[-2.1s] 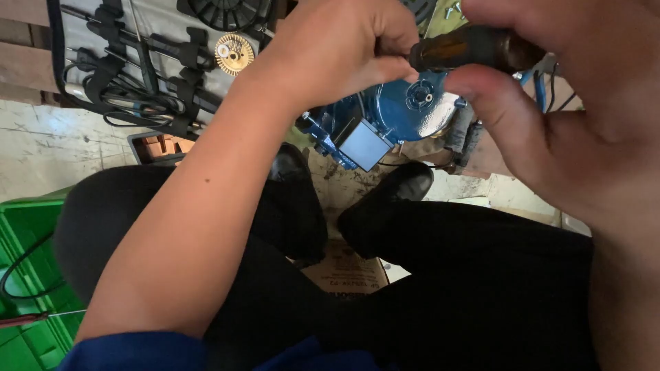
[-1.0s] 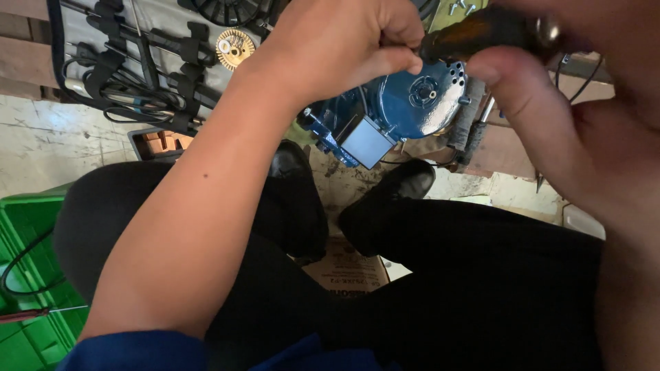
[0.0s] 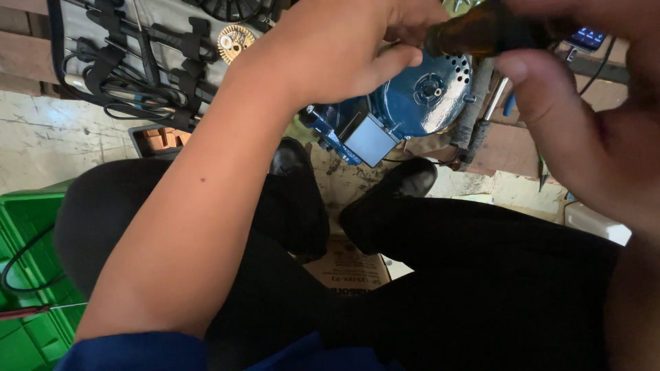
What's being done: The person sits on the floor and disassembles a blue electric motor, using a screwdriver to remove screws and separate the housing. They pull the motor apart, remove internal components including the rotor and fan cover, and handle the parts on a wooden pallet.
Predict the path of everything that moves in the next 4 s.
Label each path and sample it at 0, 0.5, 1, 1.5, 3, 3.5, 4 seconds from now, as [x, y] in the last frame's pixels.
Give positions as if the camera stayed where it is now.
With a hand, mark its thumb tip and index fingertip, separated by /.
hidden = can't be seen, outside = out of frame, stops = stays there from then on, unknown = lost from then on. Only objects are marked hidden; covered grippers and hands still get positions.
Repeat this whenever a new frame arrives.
amber-handled screwdriver: [469, 32] [464, 31] [466, 26] [480, 25] hidden hidden [540, 76]
left hand: [405, 53]/[423, 44] [418, 63]/[410, 41] [414, 61]/[411, 37] [372, 47]/[377, 52] [217, 51]/[211, 41] [210, 43]/[200, 34] [441, 9]/outside
right hand: [513, 66]/outside [497, 69]/[521, 3] [511, 51]/outside [517, 61]/[549, 9] unknown

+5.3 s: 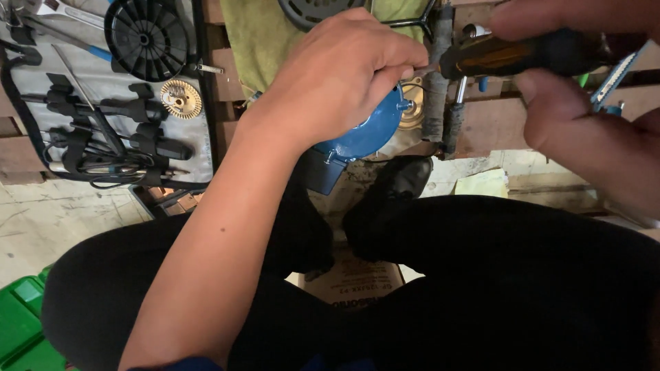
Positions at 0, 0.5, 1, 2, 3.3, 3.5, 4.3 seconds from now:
amber-handled screwdriver: [493, 57] [499, 57] [482, 72] [477, 62] [454, 55] stops
blue electric motor: [356, 134] [356, 134] [348, 144] [343, 122] [355, 119] [356, 146] [356, 146]
left hand: [398, 70]/[417, 63] [402, 68]/[422, 62] [408, 101]/[415, 55] [414, 97]/[409, 48] [407, 104]/[399, 51] [399, 87]/[435, 34] [414, 75]/[433, 57]
right hand: [550, 85]/[508, 31] [544, 96]/[512, 51] [483, 72]/[528, 71] [495, 68]/[562, 66] unknown

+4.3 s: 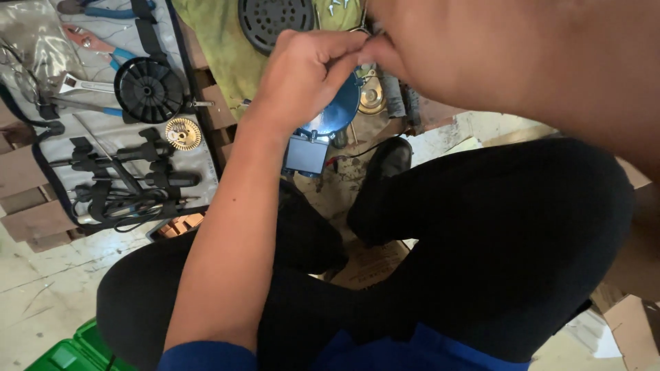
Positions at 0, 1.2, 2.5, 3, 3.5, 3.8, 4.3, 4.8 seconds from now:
amber-handled screwdriver: [371, 31] [368, 25] [331, 69] [323, 38] [342, 40] [342, 37] [327, 48] [334, 34]
left hand: [353, 57]/[361, 39] [357, 62]/[351, 56] [340, 75]/[341, 60] [330, 61]/[316, 67] [341, 68]/[347, 48] [329, 71]/[312, 69] [338, 70]/[347, 52] [333, 66]/[320, 63]
right hand: [369, 42]/[391, 25] [353, 54]/[383, 42] [361, 60]/[342, 43] [372, 42]/[362, 33] [356, 57]/[399, 89] [322, 75]/[411, 91] [343, 61]/[367, 44] [335, 50]/[391, 54]

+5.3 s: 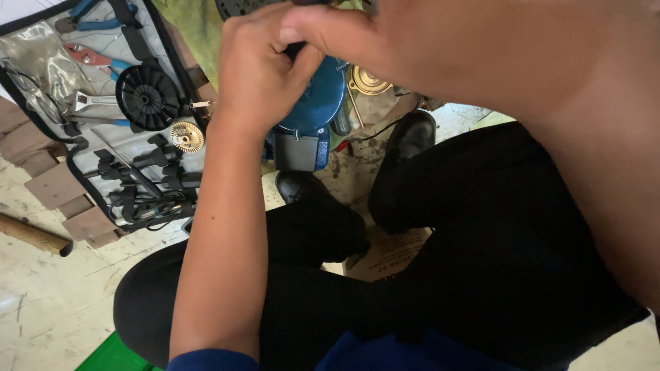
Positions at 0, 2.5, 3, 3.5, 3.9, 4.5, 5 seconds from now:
blue electric motor: [307, 109] [272, 102] [275, 102] [263, 100] [262, 101] [325, 117] [325, 117]
left hand: [320, 44]/[315, 33] [317, 37]/[307, 30] [310, 42]/[309, 35] [311, 28]/[298, 26] [307, 29]/[297, 20] [303, 26]/outside [310, 12]/outside

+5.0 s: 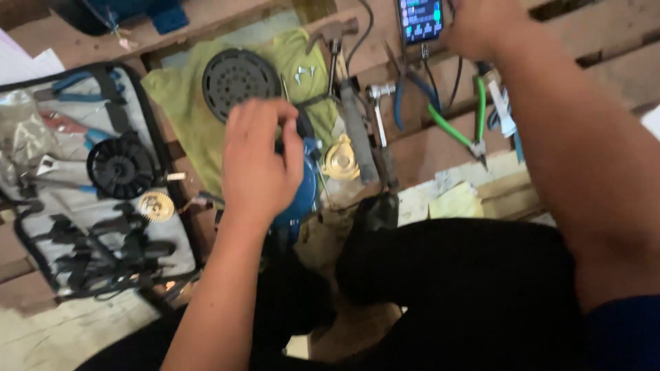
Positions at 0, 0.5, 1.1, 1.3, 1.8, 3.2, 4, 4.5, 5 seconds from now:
amber-handled screwdriver: hidden hidden [478, 50] [479, 52] hidden hidden [470, 101] [446, 110] [419, 120]
left hand: [289, 128]/[292, 115] [290, 128]/[290, 112] [290, 129]/[289, 112] [291, 127]/[289, 113] [287, 129]/[284, 114] [273, 116]/[287, 109] [154, 193]/[151, 188] [174, 209]/[173, 202] [159, 204]/[156, 197]
right hand: [449, 34]/[458, 17] [448, 13]/outside [455, 15]/[458, 6] [453, 14]/[455, 6] [458, 31]/[441, 17] unknown

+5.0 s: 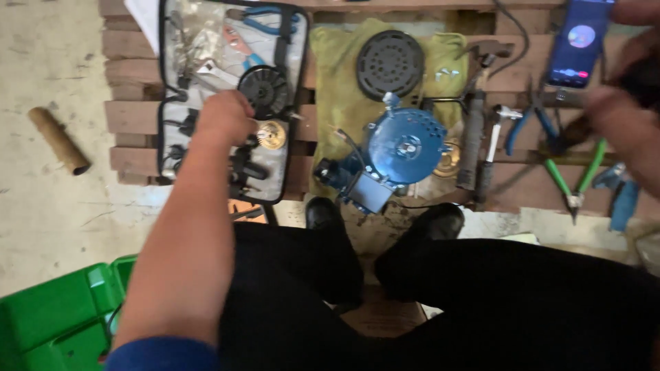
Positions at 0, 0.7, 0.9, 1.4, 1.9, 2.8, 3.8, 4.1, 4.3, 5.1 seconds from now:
amber-handled screwdriver: [577, 132] [451, 183] [443, 183] [441, 187] [438, 195] hidden hidden hidden hidden [427, 179]
left hand: [247, 129]/[247, 122] [383, 185]/[398, 172] [394, 191]/[407, 181] [393, 191]/[408, 186] [392, 191]/[399, 188] [394, 187]/[402, 181] [389, 187]/[400, 180] [390, 186]/[400, 181] [391, 187]/[403, 183] [389, 174]/[404, 172]
right hand: [603, 90]/[625, 17] [445, 200]/[438, 175] [435, 200]/[437, 171] [425, 203]/[428, 176] [422, 209]/[424, 183] [433, 209]/[436, 176] [428, 209]/[440, 195] [428, 208]/[438, 195] [432, 213]/[441, 195] [433, 182]/[467, 173]

